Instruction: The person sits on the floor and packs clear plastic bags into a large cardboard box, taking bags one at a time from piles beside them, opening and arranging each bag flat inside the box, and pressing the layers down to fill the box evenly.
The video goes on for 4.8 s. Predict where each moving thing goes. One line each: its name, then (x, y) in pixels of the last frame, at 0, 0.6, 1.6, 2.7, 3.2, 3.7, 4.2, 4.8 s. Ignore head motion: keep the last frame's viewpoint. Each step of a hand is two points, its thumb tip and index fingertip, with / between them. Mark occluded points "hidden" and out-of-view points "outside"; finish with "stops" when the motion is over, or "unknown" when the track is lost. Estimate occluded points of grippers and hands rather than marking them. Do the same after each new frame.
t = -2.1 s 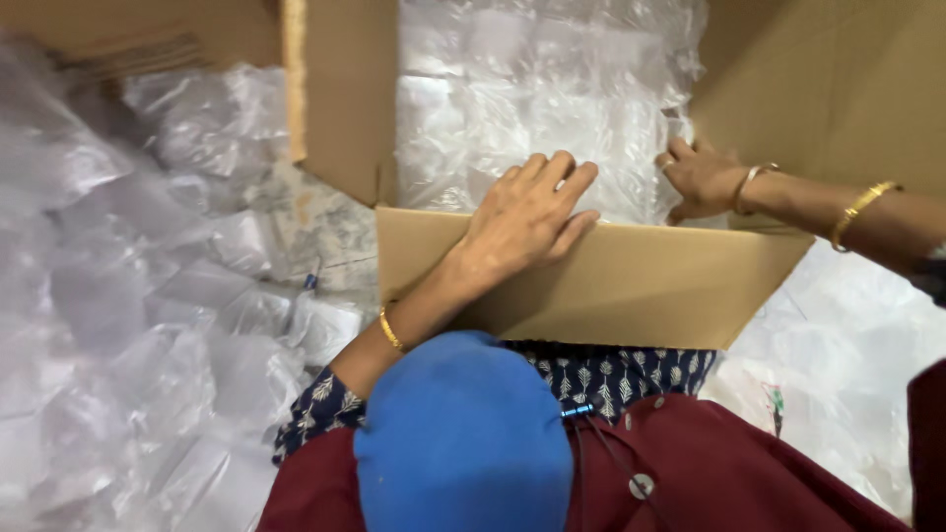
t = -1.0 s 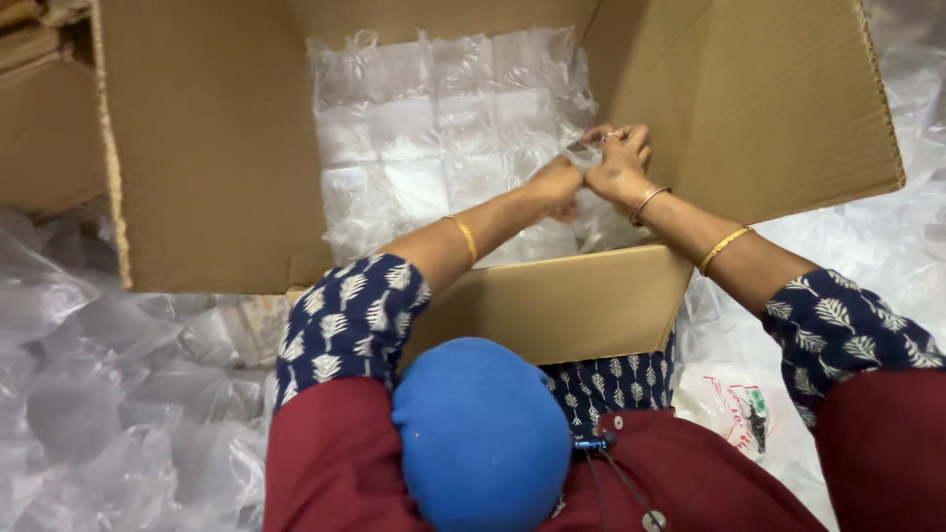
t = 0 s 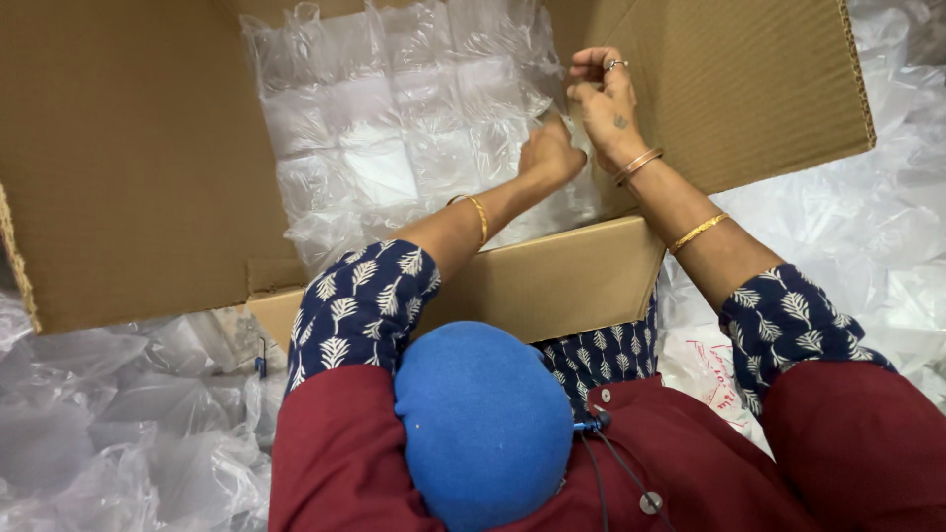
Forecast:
clear bagged plastic container: (488, 86) (466, 91) (449, 70) (495, 45) (482, 51) (490, 39) (500, 49) (492, 59)
left hand: (578, 153)/(564, 130) (449, 81)/(432, 45) (430, 44)/outside (459, 52)/(444, 36) (440, 32)/(437, 28) (449, 45)/(438, 19) (445, 33)/(445, 19) (427, 26)/(443, 19)
right hand: (573, 91)/(578, 61) (484, 161)/(480, 56) (448, 126)/(479, 33) (477, 79)/(532, 19) (459, 92)/(510, 22) (476, 96)/(538, 1) (512, 71)/(475, 29) (500, 84)/(484, 30)

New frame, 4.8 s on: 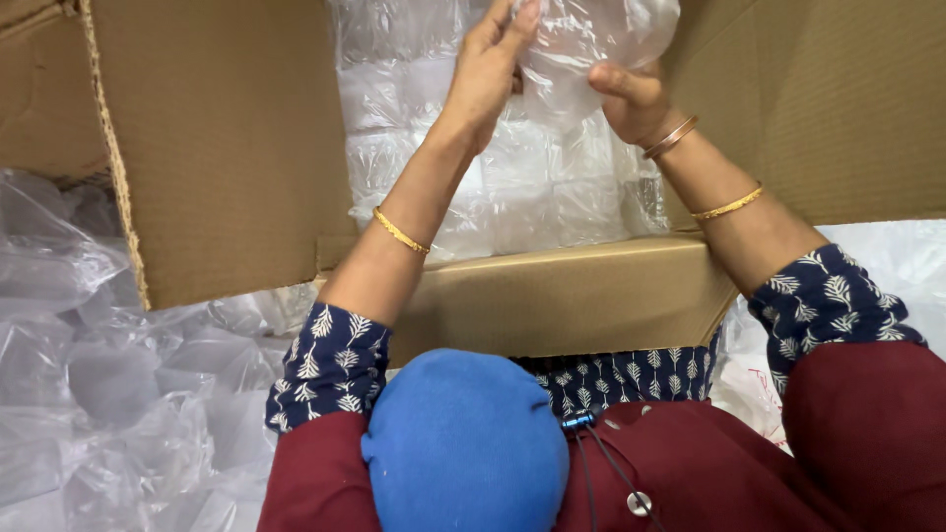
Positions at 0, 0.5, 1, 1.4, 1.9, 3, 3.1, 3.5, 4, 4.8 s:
clear bagged plastic container: (591, 47) (590, 51) (589, 56) (586, 58) (584, 57) (587, 72) (593, 72) (664, 159) (648, 187) (640, 189)
left hand: (528, 6)/outside (577, 107)/(550, 10) (572, 119)/outside (576, 113)/outside (578, 82)/outside (572, 127)/(590, 8) (569, 123)/(589, 3) (619, 209)/(680, 130) (633, 240)/(671, 169) (643, 238)/(655, 175)
right hand: (597, 77)/(586, 14) (606, 65)/(576, 18) (601, 81)/(573, 26) (599, 90)/(573, 32) (597, 82)/(578, 39) (579, 67)/(569, 25) (588, 52)/(574, 23) (743, 215)/(796, 148) (692, 251)/(718, 215) (696, 240)/(706, 229)

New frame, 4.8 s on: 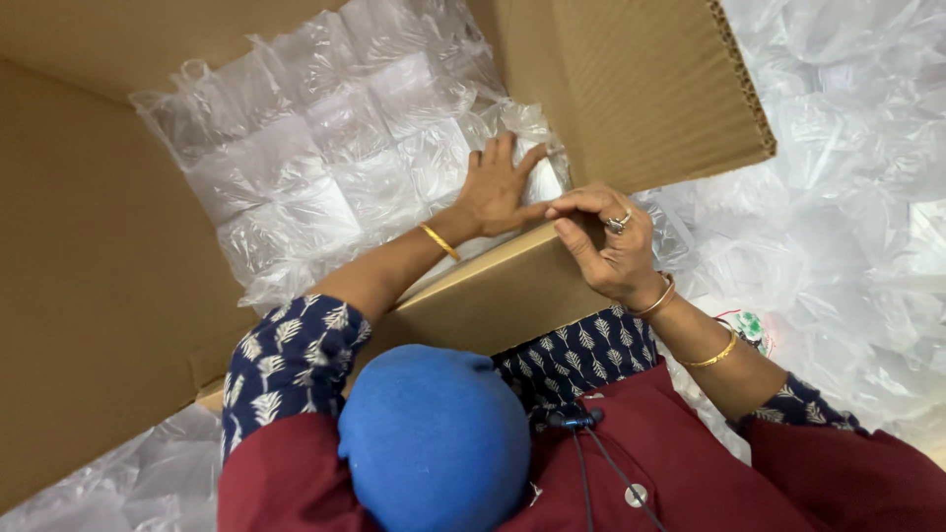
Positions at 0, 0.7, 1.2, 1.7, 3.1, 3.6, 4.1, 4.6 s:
clear bagged plastic container: (529, 166) (526, 179) (519, 179) (517, 189) stops
clear bagged plastic container: hidden hidden hidden hidden (689, 204) (625, 250) (477, 57) (472, 47)
left hand: (551, 211)/(542, 145) (554, 211)/(524, 161) (529, 201)/(519, 145) (460, 137)/(446, 108) (501, 125)/(492, 82) (556, 278)/(626, 268) (494, 104)/(471, 43) (474, 53)/(442, 41)
right hand: (559, 217)/(561, 206) (554, 226)/(557, 221) (683, 171)/(730, 132) (741, 201)/(792, 105) (668, 218)/(713, 177) (597, 280)/(625, 213) (698, 220)/(746, 175) (695, 142)/(713, 104)

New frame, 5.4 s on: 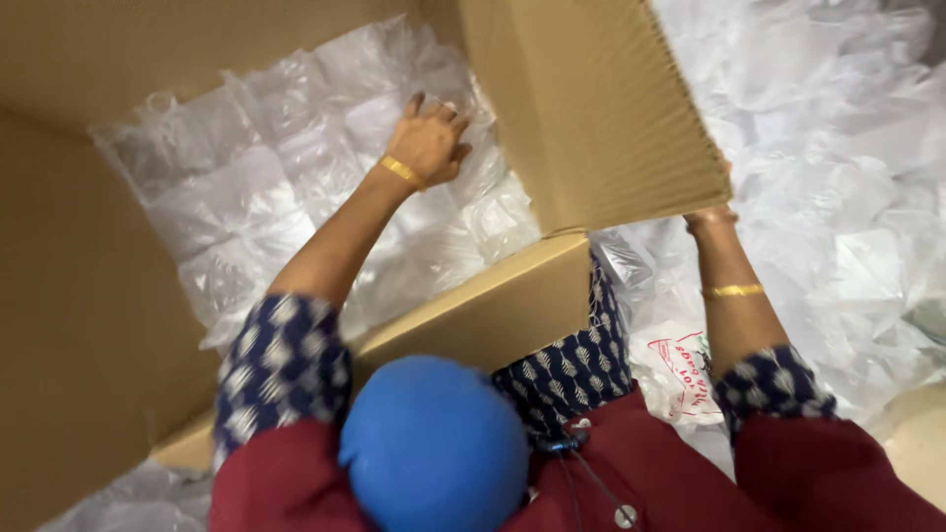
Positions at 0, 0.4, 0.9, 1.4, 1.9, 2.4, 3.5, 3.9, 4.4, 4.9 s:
clear bagged plastic container: hidden (691, 290) (410, 20) (413, 36) (463, 25) (461, 7) (447, 42) (440, 37) stops
clear bagged plastic container: hidden hidden hidden hidden hidden hidden hidden hidden (769, 246) (696, 355)
left hand: (471, 140)/(470, 111) (643, 339)/(739, 417) (434, 90)/outside (443, 80)/(424, 9) (454, 58)/(456, 59) (482, 25)/(478, 16) (458, 71)/(463, 26) (453, 64)/(444, 42) (368, 69)/(370, 27) (607, 415)/(699, 310)
right hand: (674, 155)/(687, 137) (697, 312)/(743, 248) (458, 272)/(469, 234) (468, 277)/(489, 266) (457, 287)/(479, 285) (466, 287)/(485, 282) (467, 300)/(487, 295) (487, 302)/(490, 287) (740, 279)/(811, 223) (702, 421)/(744, 341)

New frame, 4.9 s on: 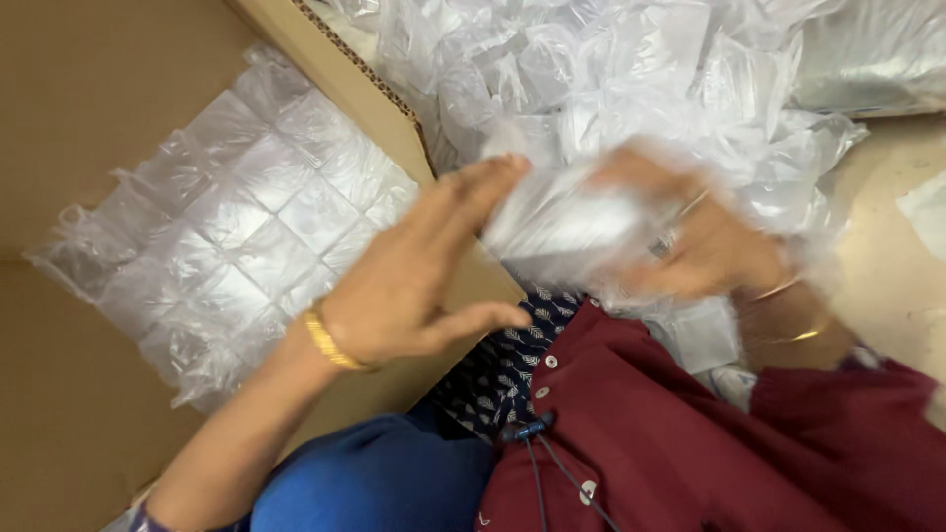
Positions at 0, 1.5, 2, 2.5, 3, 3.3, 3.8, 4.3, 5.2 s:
clear bagged plastic container: (569, 225) (371, 207) stops
clear bagged plastic container: hidden (347, 143) (315, 155) stops
clear bagged plastic container: hidden (514, 175) (518, 201) (356, 259) (348, 246) (344, 239) (279, 164) (337, 123) (320, 119)
left hand: (498, 310)/(501, 185) (364, 171)/(338, 129) (506, 245)/(479, 154) (351, 226)/(326, 197) (420, 286)/(398, 197) (416, 283)/(394, 194) (347, 204)/(275, 94) (388, 165)/(352, 74) (369, 124)/(333, 68)
right hand: (611, 277)/(592, 191) (531, 205)/(518, 155) (584, 193)/(590, 130) (400, 298)/(376, 180) (422, 288)/(366, 162) (417, 284)/(375, 148) (403, 250)/(402, 142) (484, 210)/(499, 169) (524, 187)/(522, 117)

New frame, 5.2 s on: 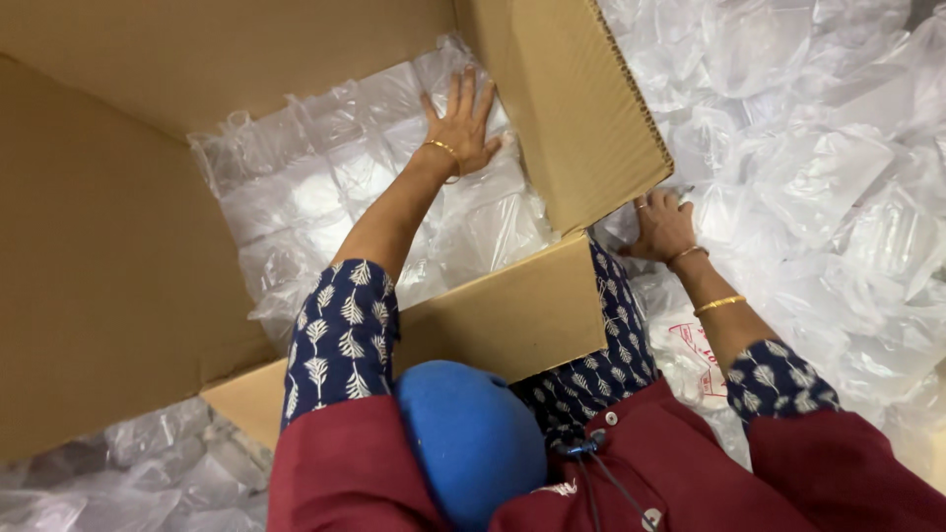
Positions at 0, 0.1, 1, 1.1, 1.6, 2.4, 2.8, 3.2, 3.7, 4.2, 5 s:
clear bagged plastic container: (628, 222) (636, 215) (429, 59) (436, 62) (430, 50) stops
clear bagged plastic container: hidden hidden hidden hidden (770, 346) (460, 260) (455, 258) (446, 253) stops
clear bagged plastic container: hidden hidden hidden hidden hidden hidden (731, 89) (664, 361) (422, 188) stops
clear bagged plastic container: hidden hidden hidden hidden hidden hidden hidden hidden hidden (693, 105) (662, 306)
left hand: (500, 142)/(491, 83) (503, 128)/(496, 71) (434, 57)/(382, 37) (446, 68)/(392, 45) (661, 329)/(735, 339) (465, 272)/(463, 221) (530, 237)/(526, 161) (598, 354)/(636, 360) (426, 198)/(411, 169) (395, 158)/(371, 114) (606, 407)/(651, 306)
right hand: (613, 252)/(638, 187) (609, 238)/(657, 172) (599, 194)/(602, 165) (592, 201)/(595, 171) (784, 307)/(801, 247) (579, 67)/(584, 33) (684, 115)/(716, 72) (695, 346)/(748, 327) (648, 137)/(656, 94) (617, 89)/(649, 57) (680, 331)/(682, 319)

